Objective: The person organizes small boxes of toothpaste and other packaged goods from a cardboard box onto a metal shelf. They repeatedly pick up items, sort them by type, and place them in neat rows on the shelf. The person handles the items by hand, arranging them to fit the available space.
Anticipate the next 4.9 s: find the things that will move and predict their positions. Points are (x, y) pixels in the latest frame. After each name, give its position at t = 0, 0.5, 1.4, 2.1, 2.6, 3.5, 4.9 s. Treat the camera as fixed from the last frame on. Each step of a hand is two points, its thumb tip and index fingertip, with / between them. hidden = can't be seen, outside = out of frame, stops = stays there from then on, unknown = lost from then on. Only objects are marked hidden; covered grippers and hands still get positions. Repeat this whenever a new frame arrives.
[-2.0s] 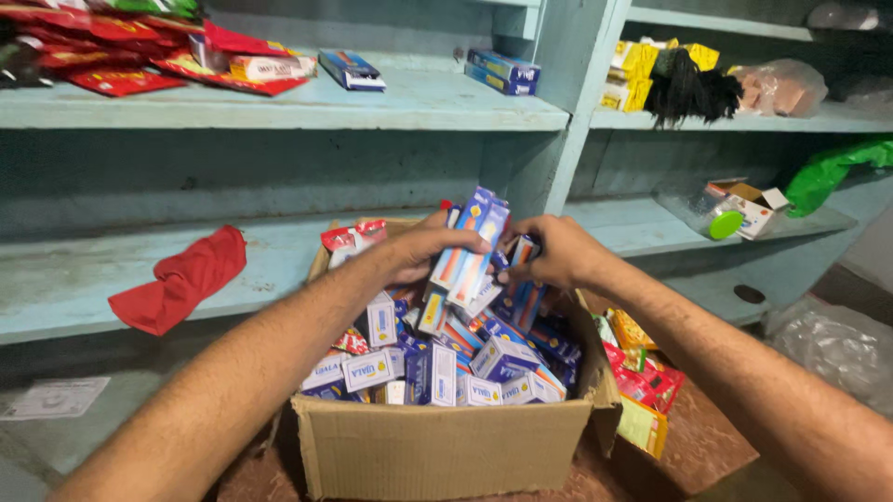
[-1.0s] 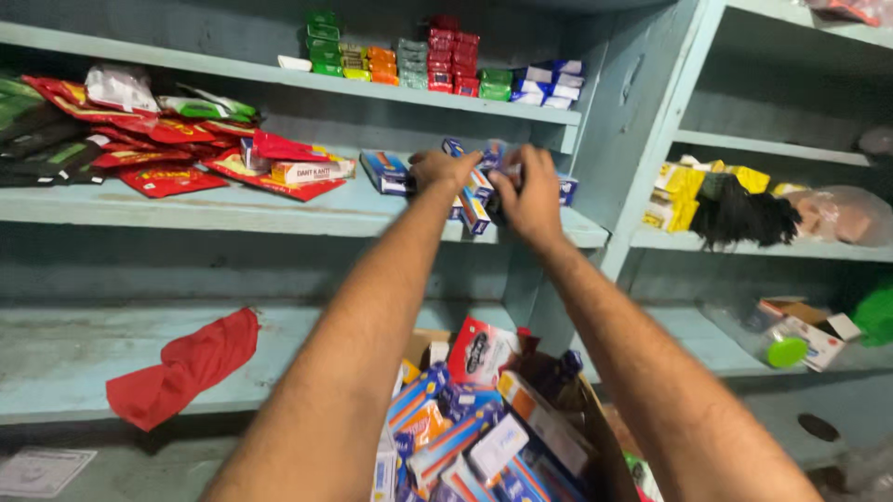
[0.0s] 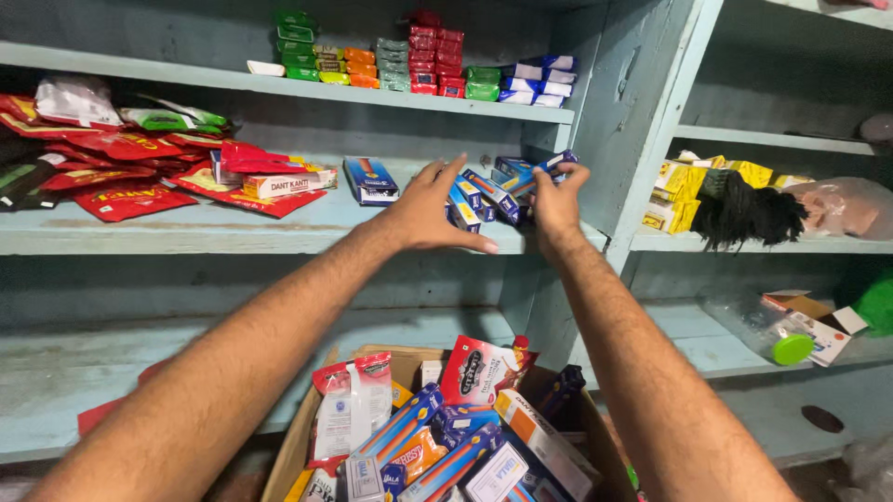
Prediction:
first bunch of slim blue Ujala boxes: (477, 198) (464, 190) (461, 183) (435, 189) stops
pair of wide blue Ujala boxes: (370, 180) (370, 180) (370, 180) (380, 191) (358, 156) (385, 185) (367, 171)
white and orange toothpaste box: (544, 441) (544, 441) (544, 441) (544, 441) (544, 441) (544, 441) (644, 410)
left hand: (485, 240)/(451, 154) (464, 218)/(430, 158) (451, 203)/(428, 170) (369, 199)/(383, 183) (346, 170)/(341, 153) (382, 188)/(367, 180) (469, 485)/(482, 410)
right hand: (537, 168)/(558, 170) (532, 163)/(538, 173) (517, 163)/(526, 175) (475, 175)/(489, 193) (491, 162)/(494, 181) (526, 368)/(532, 330) (652, 459)/(672, 446)

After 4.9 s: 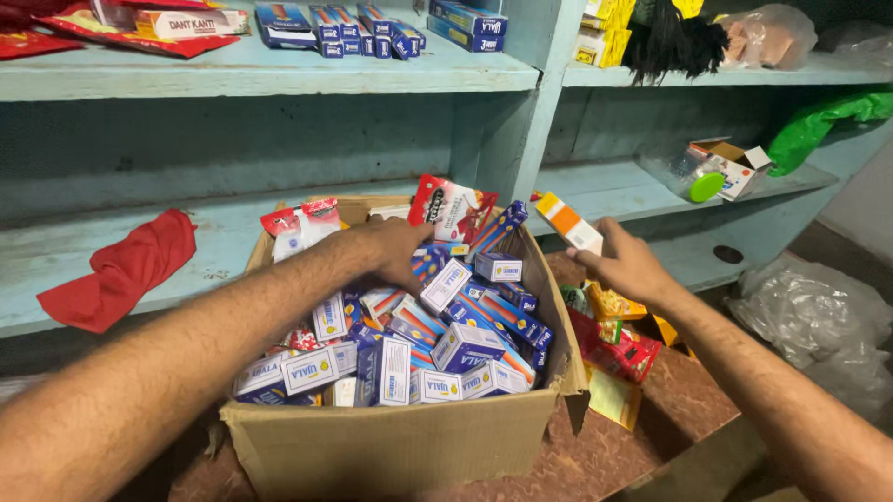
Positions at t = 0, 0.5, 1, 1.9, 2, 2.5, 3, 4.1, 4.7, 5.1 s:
second bunch of slim blue Ujala boxes: (430, 262) (433, 236) (422, 180) (415, 51) (422, 1) outside outside outside outside outside
Dant Kanti toothpaste box: (193, 22) (193, 22) (193, 22) (193, 22) (193, 22) (193, 22) (193, 22) (159, 11) (168, 16) (168, 16)
left hand: (416, 293)/(423, 238) (422, 255)/(435, 220) (439, 173)/(443, 130) outside/(428, 13) outside (323, 24)/outside (315, 34)/outside (281, 29)/outside outside (413, 194)/(413, 181)
right hand: (571, 253)/(590, 245) (560, 226)/(560, 217) (430, 237)/(437, 178) (402, 63)/(406, 73) (404, 38)/(410, 44) outside outside outside (394, 108)/(395, 107) (453, 288)/(431, 273)

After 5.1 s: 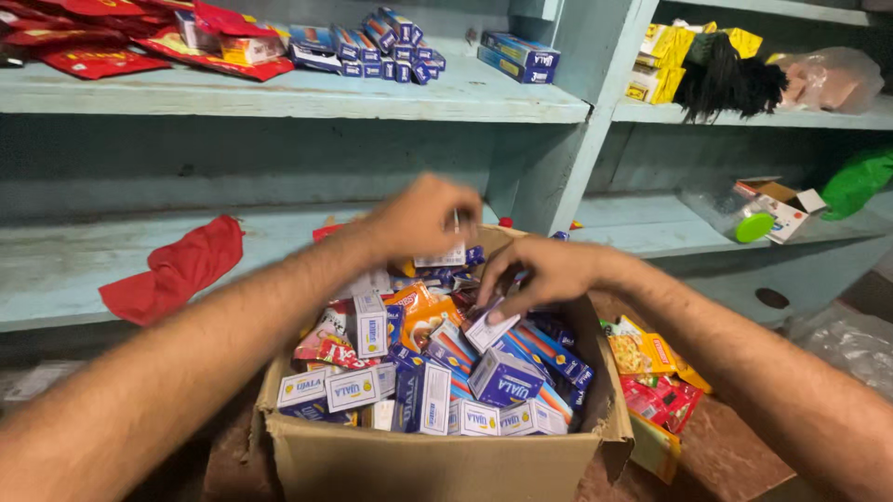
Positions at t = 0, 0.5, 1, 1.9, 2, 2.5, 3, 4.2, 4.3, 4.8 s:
third bunch of slim blue Ujala boxes: hidden (455, 339) (444, 345) (491, 322) (491, 322) (471, 303) (431, 267) (470, 273) stops
small blue and white Ujala box: (493, 325) (434, 267) stops
left hand: (462, 227)/(464, 214) (428, 369)/(427, 313) (420, 383)/(439, 337) (456, 331)/(470, 294) (470, 321)/(469, 293) (502, 298)/(473, 238) (455, 250)/(435, 228) (504, 272)/(496, 245) (499, 272)/(489, 244) (490, 265)/(465, 239)
right hand: (498, 324)/(475, 306) (460, 287)/(462, 262) (453, 401)/(453, 263) (498, 300)/(499, 272) (497, 303)/(494, 272) (489, 222)/(457, 247) (488, 358)/(497, 306) (506, 192)/(475, 224) (508, 196)/(471, 231) (533, 386)/(518, 350)

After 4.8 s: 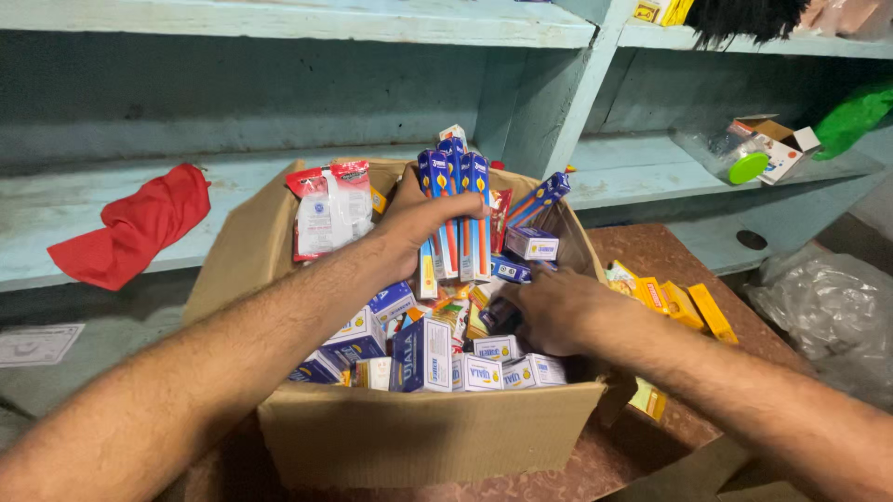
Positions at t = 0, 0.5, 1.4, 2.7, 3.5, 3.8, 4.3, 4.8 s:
third bunch of slim blue Ujala boxes: (453, 213) (456, 222) (446, 211) (460, 217) (464, 101) outside outside outside
left hand: (480, 206)/(452, 179) (483, 213)/(456, 183) (470, 200)/(444, 170) (481, 214)/(456, 171) outside/(482, 23) outside outside outside
right hand: (525, 334)/(508, 299) (521, 335)/(513, 300) (516, 318)/(486, 289) (485, 177)/(493, 179) (455, 112)/outside outside outside outside

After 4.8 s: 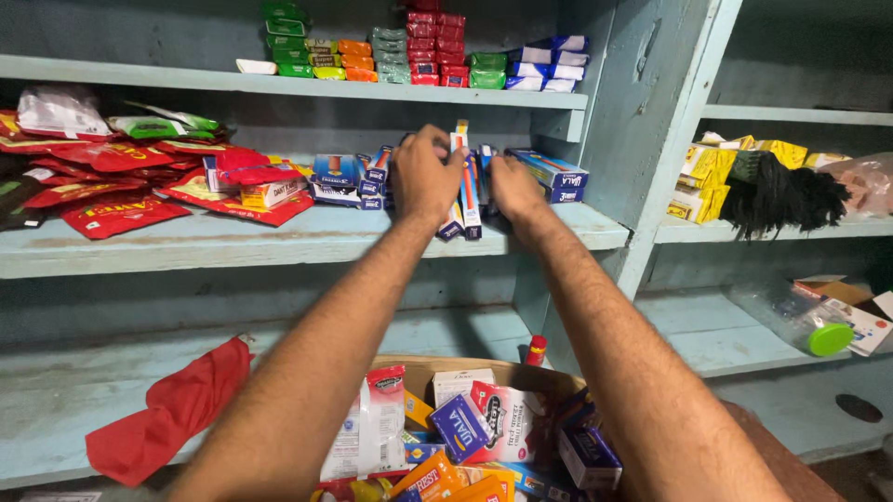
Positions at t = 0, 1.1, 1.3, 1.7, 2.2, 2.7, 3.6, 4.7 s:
third bunch of slim blue Ujala boxes: (469, 188) (469, 192) (465, 185) (470, 188) (480, 193) (463, 163) (427, 158) (402, 159)
pair of wide blue Ujala boxes: (336, 180) (336, 180) (336, 180) (336, 180) (336, 180) (336, 180) hidden (304, 173)
left hand: (462, 151)/(449, 150) (448, 160)/(454, 154) (437, 156)/(450, 151) (456, 155)/(456, 148) (469, 159)/(461, 161) (463, 168)/(446, 140) (411, 208)/(403, 141) (317, 207)/(291, 152)
right hand: (494, 159)/(494, 159) (442, 263)/(464, 198) (432, 261)/(457, 199) (492, 233)/(493, 206) (589, 194)/(591, 188) (477, 152)/(471, 149) (437, 211)/(450, 130) (408, 173)/(443, 134)

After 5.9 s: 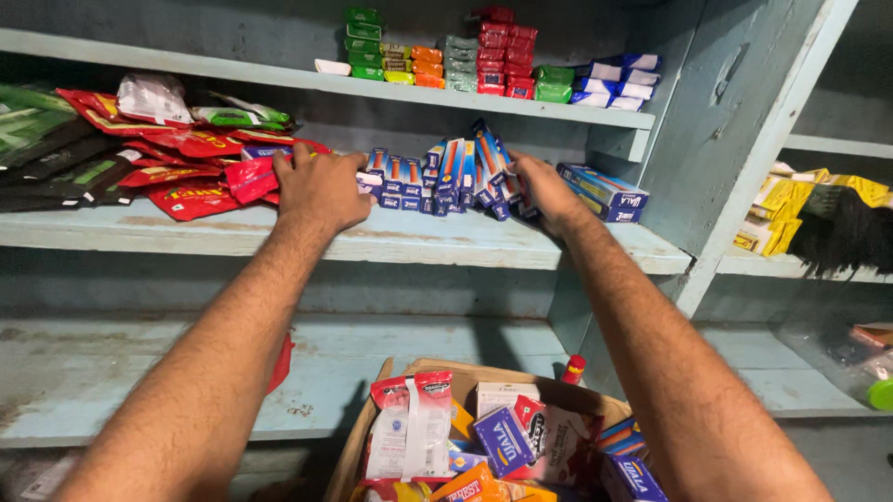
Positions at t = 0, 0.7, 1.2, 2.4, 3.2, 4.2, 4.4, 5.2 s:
first bunch of slim blue Ujala boxes: (403, 184) (403, 184) (354, 173) (365, 183) (365, 183) (365, 183) (365, 183) hidden
second bunch of slim blue Ujala boxes: (434, 167) (434, 167) (384, 169) hidden hidden hidden hidden hidden
third bunch of slim blue Ujala boxes: (476, 170) (467, 176) (423, 169) (506, 213) stops
pair of wide blue Ujala boxes: (367, 179) (341, 140) (289, 119) (488, 158) (680, 215) (626, 189) (642, 212) hidden
left hand: (365, 202)/(363, 163) (314, 127)/(300, 110) (247, 117)/(222, 113) (450, 161)/(444, 140) (672, 185)/(698, 162) (675, 215)/(632, 152) (656, 300)/(669, 257) outside
right hand: (514, 168)/(498, 154) (472, 216)/(502, 150) (431, 209)/(463, 138) (616, 260)/(621, 247) (586, 298)/(633, 238) (584, 305)/(638, 239) (602, 309)/(626, 247) (675, 500)/(647, 458)

